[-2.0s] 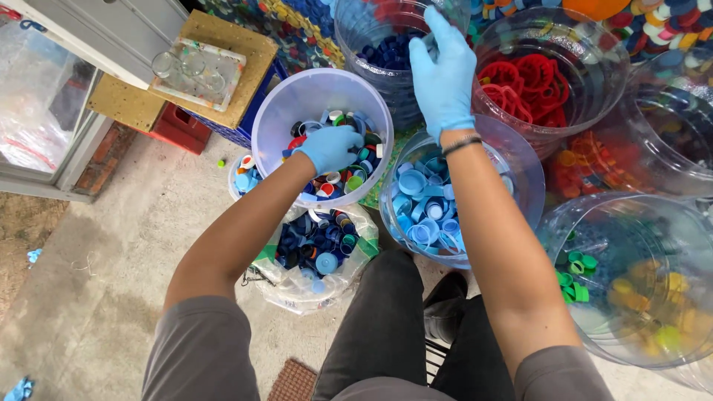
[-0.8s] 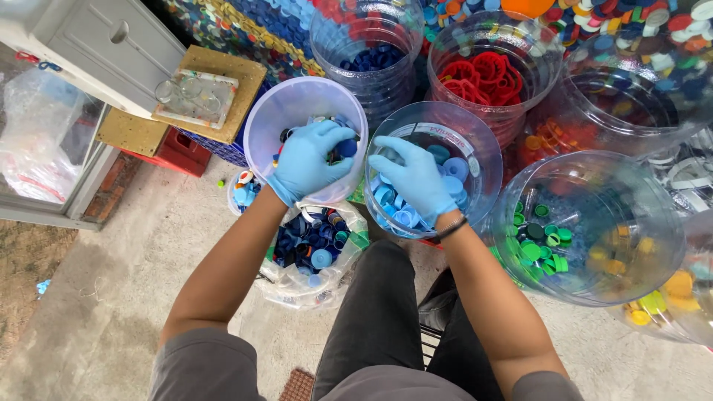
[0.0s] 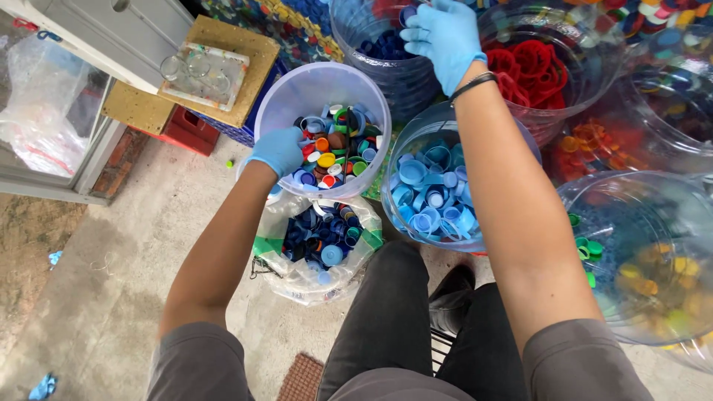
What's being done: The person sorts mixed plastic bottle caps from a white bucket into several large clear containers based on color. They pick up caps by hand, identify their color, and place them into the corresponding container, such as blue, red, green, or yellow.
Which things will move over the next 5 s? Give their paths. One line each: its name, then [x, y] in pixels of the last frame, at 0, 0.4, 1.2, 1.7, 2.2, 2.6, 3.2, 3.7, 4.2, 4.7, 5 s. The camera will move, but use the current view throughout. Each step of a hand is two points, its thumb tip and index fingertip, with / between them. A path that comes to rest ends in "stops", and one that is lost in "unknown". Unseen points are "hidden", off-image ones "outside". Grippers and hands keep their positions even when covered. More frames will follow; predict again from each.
bunch of dark blue caps: hidden hidden hidden hidden [319, 147] [379, 121] [419, 23] hidden hidden hidden hidden
red-orange cap: hidden hidden hidden hidden hidden hidden hidden hidden [326, 134] [336, 140] [342, 143]
left hand: [295, 151]/[298, 146] [307, 165]/[305, 161] [306, 167]/[305, 166] [316, 172]/[331, 145] [325, 151]/[333, 138] [380, 118]/[388, 96] [316, 113]/[309, 97] [343, 144]/[342, 137] [321, 140]/[321, 128] [348, 150]/[353, 146] [342, 139]/[347, 135]
right hand: [420, 9]/[420, 3] [420, 65]/[418, 47] [453, 146]/[443, 132] [448, 151]/[437, 139] [420, 154]/[411, 140] [396, 99]/[375, 102] [443, 10]/[434, 20] [440, 1]/outside [449, 111]/[425, 94] [452, 146]/[436, 130] [442, 153]/[431, 137]

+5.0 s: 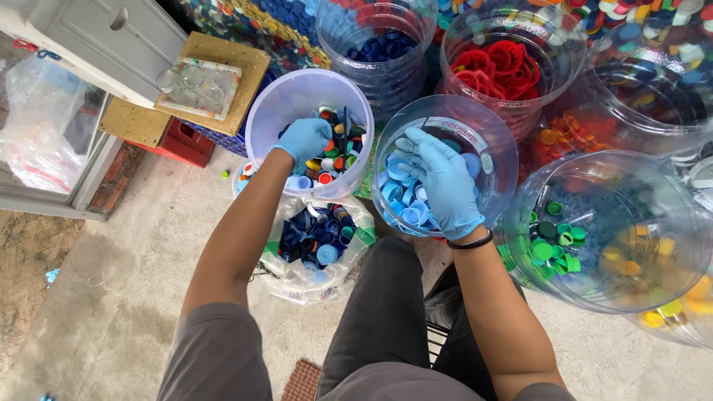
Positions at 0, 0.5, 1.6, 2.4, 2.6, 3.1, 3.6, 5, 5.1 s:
red-orange cap: [329, 145] [406, 145] hidden hidden hidden hidden hidden hidden hidden
white cap: hidden hidden hidden [328, 141] [339, 142] [523, 219] outside hidden hidden
left hand: [329, 141]/[333, 137] [401, 153]/[402, 135] [323, 163]/[317, 165] [324, 138]/[327, 137] [339, 143]/[342, 132] [509, 213]/[514, 195] [437, 174]/[449, 160] [321, 154]/[321, 147] [320, 150]/[320, 143]
right hand: [417, 142]/[407, 129] [404, 147]/[406, 130] outside [594, 222]/[595, 188] [507, 228]/[511, 196] [514, 230]/[544, 193] outside [544, 237]/[547, 206] [480, 229]/[484, 196]

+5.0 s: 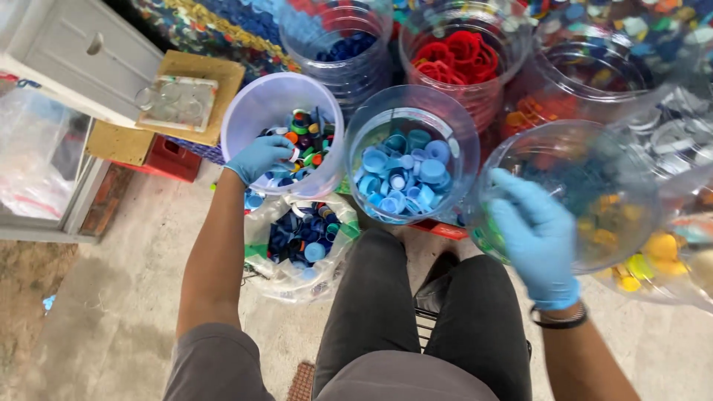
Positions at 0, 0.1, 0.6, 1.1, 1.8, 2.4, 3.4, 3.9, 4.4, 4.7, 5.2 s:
white cap: [293, 154] [292, 149] [307, 147] [385, 126] hidden hidden hidden hidden hidden hidden hidden
small reddish-brown cap: hidden hidden hidden [358, 153] [345, 161] hidden hidden hidden hidden hidden hidden
orange cap: [291, 137] [291, 137] [291, 137] [291, 137] [291, 137] [291, 137] [340, 146] [531, 97] hidden hidden hidden
left hand: [296, 152]/[296, 145] [294, 147]/[294, 140] [313, 141]/[316, 132] [352, 137]/[368, 133] [341, 159]/[352, 142] [276, 144]/[278, 149] [338, 148]/[338, 135] [402, 154]/[405, 130] [279, 130]/[264, 113] [285, 133]/[279, 116] [309, 126]/[304, 112]
right hand: [493, 202]/[492, 171] [433, 199]/[434, 168] [302, 157]/[300, 129] [378, 141]/[383, 109] outside [613, 119]/[617, 96] [396, 195]/[402, 167] [510, 115]/[529, 83] [602, 67]/[630, 33] [533, 129]/[536, 102] [454, 216]/[454, 190]

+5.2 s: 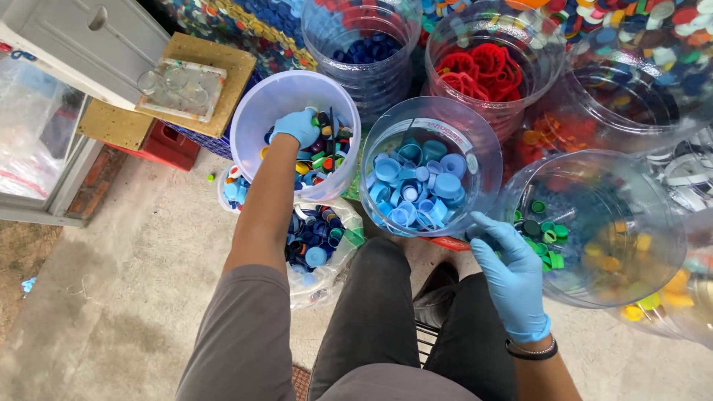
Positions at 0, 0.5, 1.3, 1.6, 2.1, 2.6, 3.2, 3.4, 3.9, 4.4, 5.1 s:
large green cap: hidden [308, 119] [421, 231] [512, 231] [533, 252] stops
large teal-blue cap: hidden hidden hidden hidden hidden hidden hidden [296, 144] [303, 150] [352, 151] [410, 202]
left hand: [319, 128]/[314, 113] [306, 123]/[308, 109] [434, 247]/[449, 203] [439, 241]/[458, 203] [313, 213]/[319, 195] [287, 160]/[295, 158] [294, 147]/[296, 146] [300, 132]/[303, 134] [310, 140]/[300, 135] [363, 174]/[361, 137] [321, 128]/[328, 118]
right hand: [472, 241]/[474, 214] [459, 242]/[461, 217] [433, 250]/[456, 210] [530, 254]/[571, 222] [590, 256]/[643, 233] [555, 267]/[577, 242] [532, 271]/[545, 246] [524, 273]/[539, 246] [506, 274]/[521, 248] [482, 275]/[501, 249] [487, 284]/[500, 256]

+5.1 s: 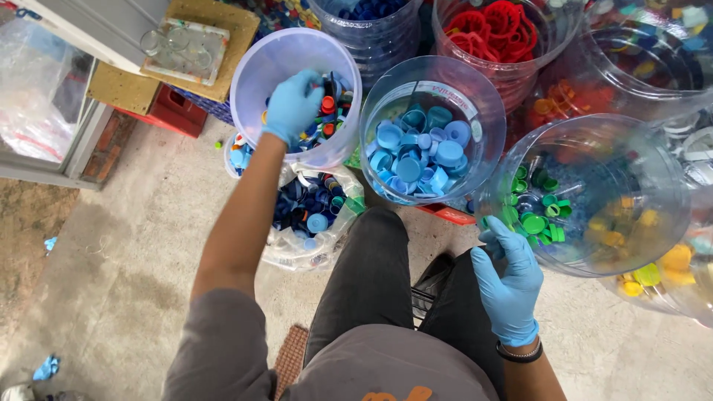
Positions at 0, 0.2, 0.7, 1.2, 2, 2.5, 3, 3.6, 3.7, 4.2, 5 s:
pale blue cap: hidden hidden hidden hidden hidden hidden hidden hidden [306, 89] [385, 116] hidden
left hand: [320, 90]/[327, 80] [302, 118]/[297, 105] [309, 117]/[302, 113] [298, 87]/[307, 85] [303, 96]/[311, 89] [297, 91]/[293, 93] [306, 102]/[300, 101] [309, 98]/[307, 100] [307, 94]/[305, 97] [379, 126]/[381, 127] [326, 68]/[328, 61]
right hand: [478, 249]/[492, 221] [475, 250]/[490, 221] [475, 251]/[490, 222] [444, 243]/[456, 209] [437, 241]/[446, 208] [439, 239]/[449, 207] [441, 239]/[450, 208] [443, 238]/[452, 207] [442, 239]/[452, 207] [431, 231]/[442, 200] [420, 195]/[427, 166]

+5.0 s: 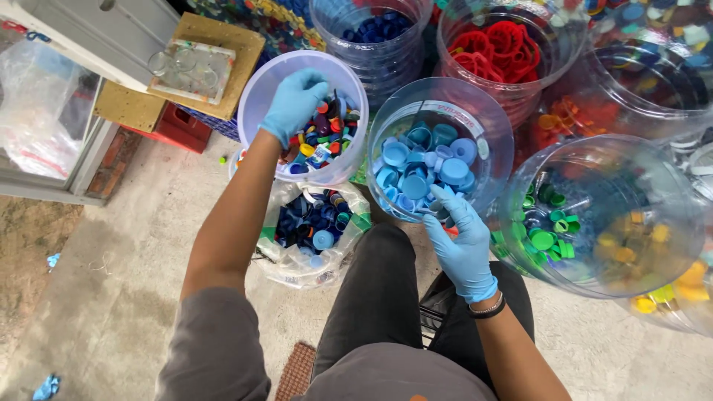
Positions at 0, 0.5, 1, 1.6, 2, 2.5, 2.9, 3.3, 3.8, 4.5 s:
bunch of light blue caps: hidden hidden hidden hidden hidden [319, 110] [317, 113] [425, 161] [443, 158] [441, 139]
left hand: [331, 88]/[332, 81] [342, 124]/[333, 93] [340, 119]/[341, 99] [337, 107]/[339, 99] [338, 109]/[339, 110] [324, 95]/[323, 96] [317, 90]/[323, 91] [432, 146]/[442, 139] [356, 91]/[359, 80] [341, 112]/[330, 98]
right hand: [426, 215]/[433, 186] [427, 216]/[433, 186] [430, 223]/[437, 194] [434, 226]/[439, 198] [435, 226]/[440, 197] [432, 228]/[439, 198] [411, 213]/[418, 182] [446, 125]/[416, 122] [468, 131]/[467, 136] [444, 183]/[441, 155]

